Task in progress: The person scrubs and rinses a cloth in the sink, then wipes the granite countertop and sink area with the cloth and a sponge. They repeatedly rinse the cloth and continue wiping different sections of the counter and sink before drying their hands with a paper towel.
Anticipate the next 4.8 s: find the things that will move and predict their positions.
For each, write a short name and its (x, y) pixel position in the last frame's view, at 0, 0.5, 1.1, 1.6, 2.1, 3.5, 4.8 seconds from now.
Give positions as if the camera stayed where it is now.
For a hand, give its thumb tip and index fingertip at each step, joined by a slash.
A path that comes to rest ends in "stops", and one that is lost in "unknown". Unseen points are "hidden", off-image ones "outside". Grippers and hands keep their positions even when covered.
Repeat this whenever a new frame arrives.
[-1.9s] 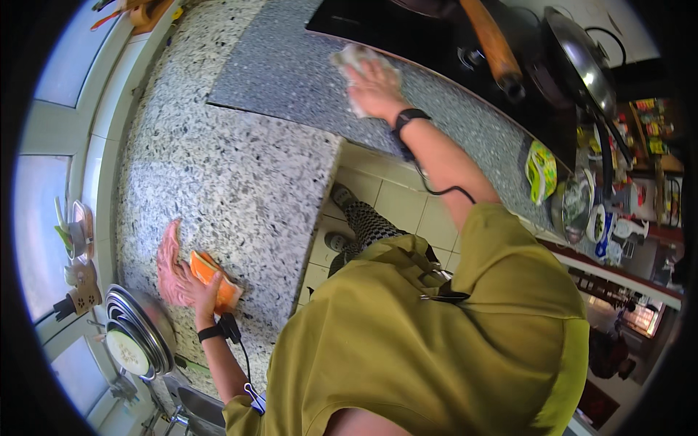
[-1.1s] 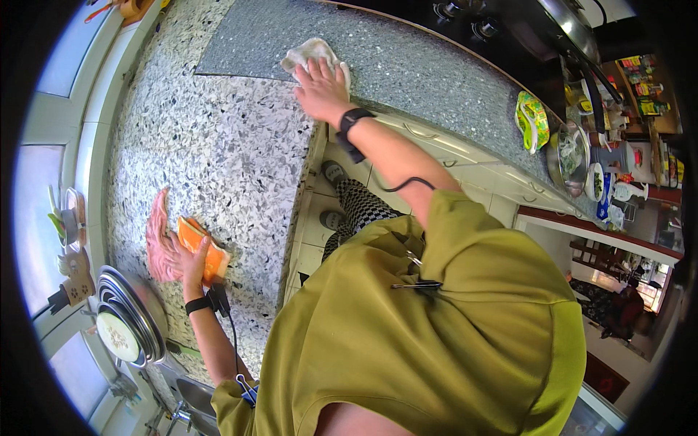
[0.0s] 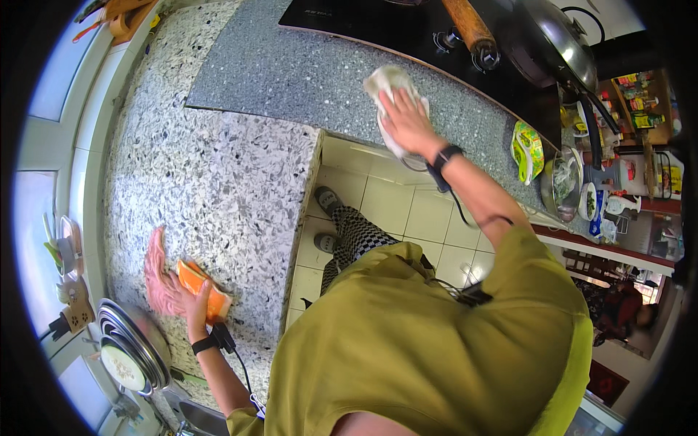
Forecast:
white dishcloth: (393, 96) (282, 94) (194, 188) (141, 151) (160, 88) (165, 133) (220, 369)
pink cloth: (159, 278) (159, 278) (159, 278) (159, 278) (159, 278) (159, 278) (226, 411)
orange cloth: (204, 290) (204, 290) (204, 290) (204, 290) (204, 290) (204, 290) (249, 428)
left hand: (206, 283)/(170, 273) (201, 277)/(165, 267) (245, 331)/(204, 332) (253, 340)/(215, 350) (258, 340)/(218, 351) (242, 332)/(209, 345) (248, 402)/(224, 408)
right hand: (386, 108)/(385, 84) (278, 123)/(275, 98) (221, 212)/(205, 197) (150, 172)/(135, 159) (157, 110)/(157, 91) (170, 154)/(160, 137) (239, 364)/(218, 364)

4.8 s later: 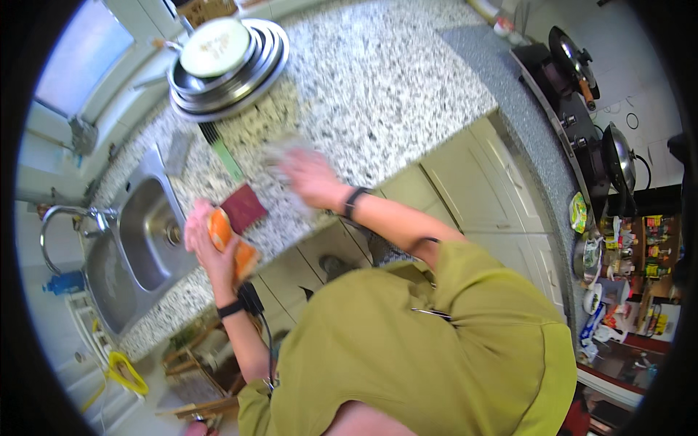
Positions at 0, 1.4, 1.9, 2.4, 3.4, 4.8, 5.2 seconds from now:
white dishcloth: (286, 161) (285, 173) (285, 173) (285, 173) (402, 71) (178, 147) (401, 125)
pink cloth: (199, 223) (198, 223) (198, 223) (198, 223) (197, 201) (203, 188) (195, 186)
orange cloth: (231, 242) (244, 190) (244, 190) (244, 190) (194, 210) (187, 223) (191, 216)
stack of metal bowls with melon slice: (227, 68) (300, 29) (437, 6) (448, 8) (437, 4) stops
gray mesh scrubbing pad: (178, 153) (178, 153) (178, 153) (178, 153) (178, 153) (167, 195) hidden
left hand: (236, 239)/(205, 216) (224, 76)/(239, 75) outside/(408, 6) (408, 21)/(382, 20) (212, 229)/(201, 199) (232, 215)/(237, 202) (217, 242)/(221, 190)
right hand: (300, 182)/(284, 160) (358, 35)/(346, 16) (476, 28)/(470, 17) (487, 33)/(480, 33) (388, 80)/(395, 64) (195, 145)/(182, 150) (393, 107)/(402, 95)

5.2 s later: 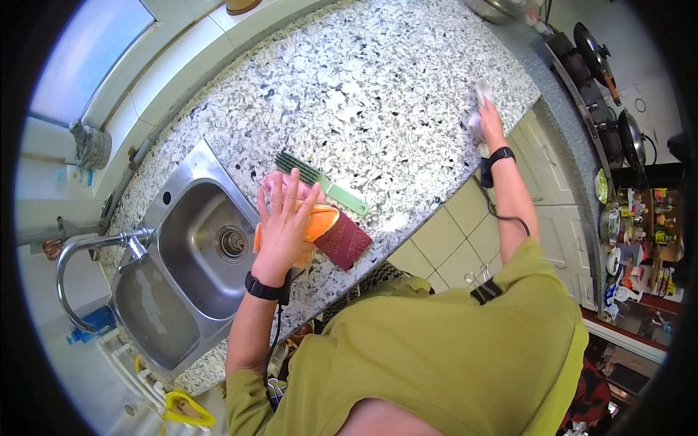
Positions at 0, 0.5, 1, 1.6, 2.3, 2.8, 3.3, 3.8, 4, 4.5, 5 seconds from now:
white dishcloth: (478, 114) (300, 133) (361, 169) (409, 164) (298, 153) (285, 209) (264, 244) (287, 319) (359, 252) (399, 122) (302, 249)
pink cloth: (278, 186) (274, 186) (275, 211) (277, 222) (246, 235) (219, 247) (207, 256) (249, 205) (268, 184) (315, 138) (311, 144)
orange cloth: (309, 226) (314, 224) (309, 259) (288, 255) (280, 264) (221, 294) (211, 306) (309, 198) (322, 161) (353, 169) (334, 175)
green scrub brush: (321, 182) (321, 182) (321, 182) (306, 220) (311, 228) (175, 243) (150, 279) (300, 167) (302, 132) (325, 114) (325, 114)
left hand: (310, 248)/(320, 188) (316, 247)/(331, 181) (304, 273)/(334, 219) (315, 263)/(347, 229) (290, 245)/(288, 241) (211, 268)/(190, 254) (196, 281)/(180, 269) (310, 179)/(317, 161) (327, 155)/(335, 141) (345, 213)/(349, 161) (354, 377)/(334, 380)
right hand: (471, 97)/(475, 86) (326, 146)/(311, 130) (367, 191)/(356, 168) (393, 193)/(395, 166) (297, 172)/(284, 152) (299, 244)/(284, 228) (282, 244)/(267, 242) (294, 312)/(280, 320) (361, 251)/(346, 256) (404, 141)/(396, 126) (328, 268)/(312, 261)

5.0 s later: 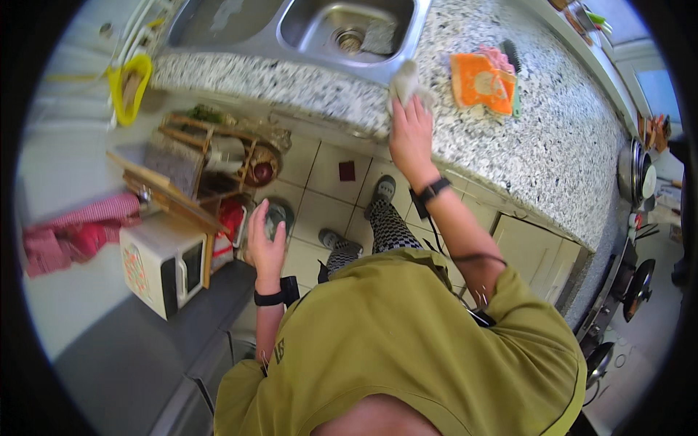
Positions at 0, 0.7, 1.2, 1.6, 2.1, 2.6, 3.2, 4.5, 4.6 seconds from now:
white dishcloth: (408, 89) hidden hidden (427, 68) (427, 68) (427, 68) (427, 68) (448, 36) (446, 37)
maroon scouring pad: (347, 171) (347, 171) (347, 167) (316, 183) (446, 11) outside hidden hidden hidden
left hand: (280, 223)/(266, 201) (335, 243)/(318, 235) (351, 243)/(339, 234) (323, 251)/(310, 243) (249, 218)/(234, 204) (251, 169)/(235, 154) (233, 74)/(222, 56) (244, 70)/(222, 53) (244, 70)/(223, 53)
right hand: (401, 123)/(401, 103) (356, 183)/(358, 173) (343, 172)/(353, 172) (315, 181)/(319, 178) (454, 16)/(456, 23) outside (431, 80)/(437, 54) (443, 52)/(439, 37) (438, 51)/(435, 37)

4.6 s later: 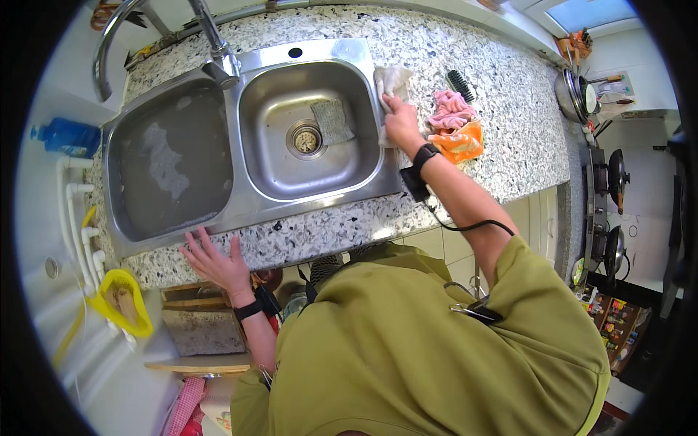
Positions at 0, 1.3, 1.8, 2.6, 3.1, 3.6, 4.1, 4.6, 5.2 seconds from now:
white dishcloth: (393, 92) (352, 52) (253, 55) (338, 186) (202, 224) (233, 268) (188, 136) (313, 90) (274, 134)
left hand: (235, 235)/(199, 227) (241, 240)/(206, 232) (238, 236)/(204, 229) (226, 305)/(195, 294) (227, 302)/(188, 296) (225, 301)/(196, 304) (224, 308)/(194, 315) (217, 240)/(185, 239) (226, 239)/(187, 238)
right hand: (394, 113)/(382, 97) (342, 68)/(334, 46) (257, 91)/(241, 80) (342, 225)/(329, 193) (224, 231)/(198, 224) (257, 265)/(242, 272) (171, 138)/(163, 137) (308, 83)/(300, 88) (281, 161)/(269, 148)

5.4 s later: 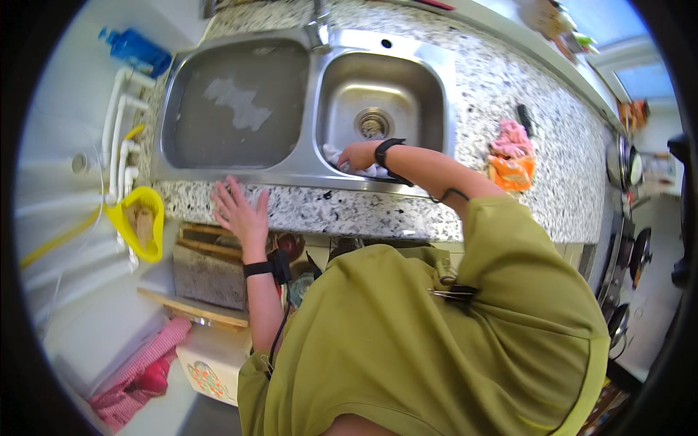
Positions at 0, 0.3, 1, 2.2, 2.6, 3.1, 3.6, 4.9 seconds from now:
white dishcloth: (347, 161) (393, 160) (400, 119) (370, 129) (317, 159) (255, 183) (483, 137) hidden
pink cloth: (510, 140) (510, 140) (510, 140) (475, 101) (396, 200) (439, 204) (508, 120) hidden
orange cloth: (510, 172) (510, 172) (510, 172) (490, 139) (423, 241) (468, 240) (508, 167) hidden
green scrub brush: (526, 122) (526, 122) (527, 139) (460, 40) (460, 40) (460, 40) (460, 40) hidden
gray mesh scrubbing pad: hidden hidden (390, 148) (356, 169) (317, 193) (267, 213) hidden hidden
left hand: (263, 193)/(227, 180) (254, 191)/(222, 174) (399, 124)/(401, 105) (368, 140)/(361, 110) (318, 169)/(307, 136) (261, 195)/(241, 164) (492, 156)/(467, 117) (278, 335)/(266, 336)
right hand: (346, 173)/(340, 171) (384, 163)/(380, 163) (531, 155)/(535, 153) (454, 116)/(458, 94) (374, 216)/(376, 197) (431, 224)/(429, 214) (525, 130)/(519, 112) (247, 257)/(225, 255)

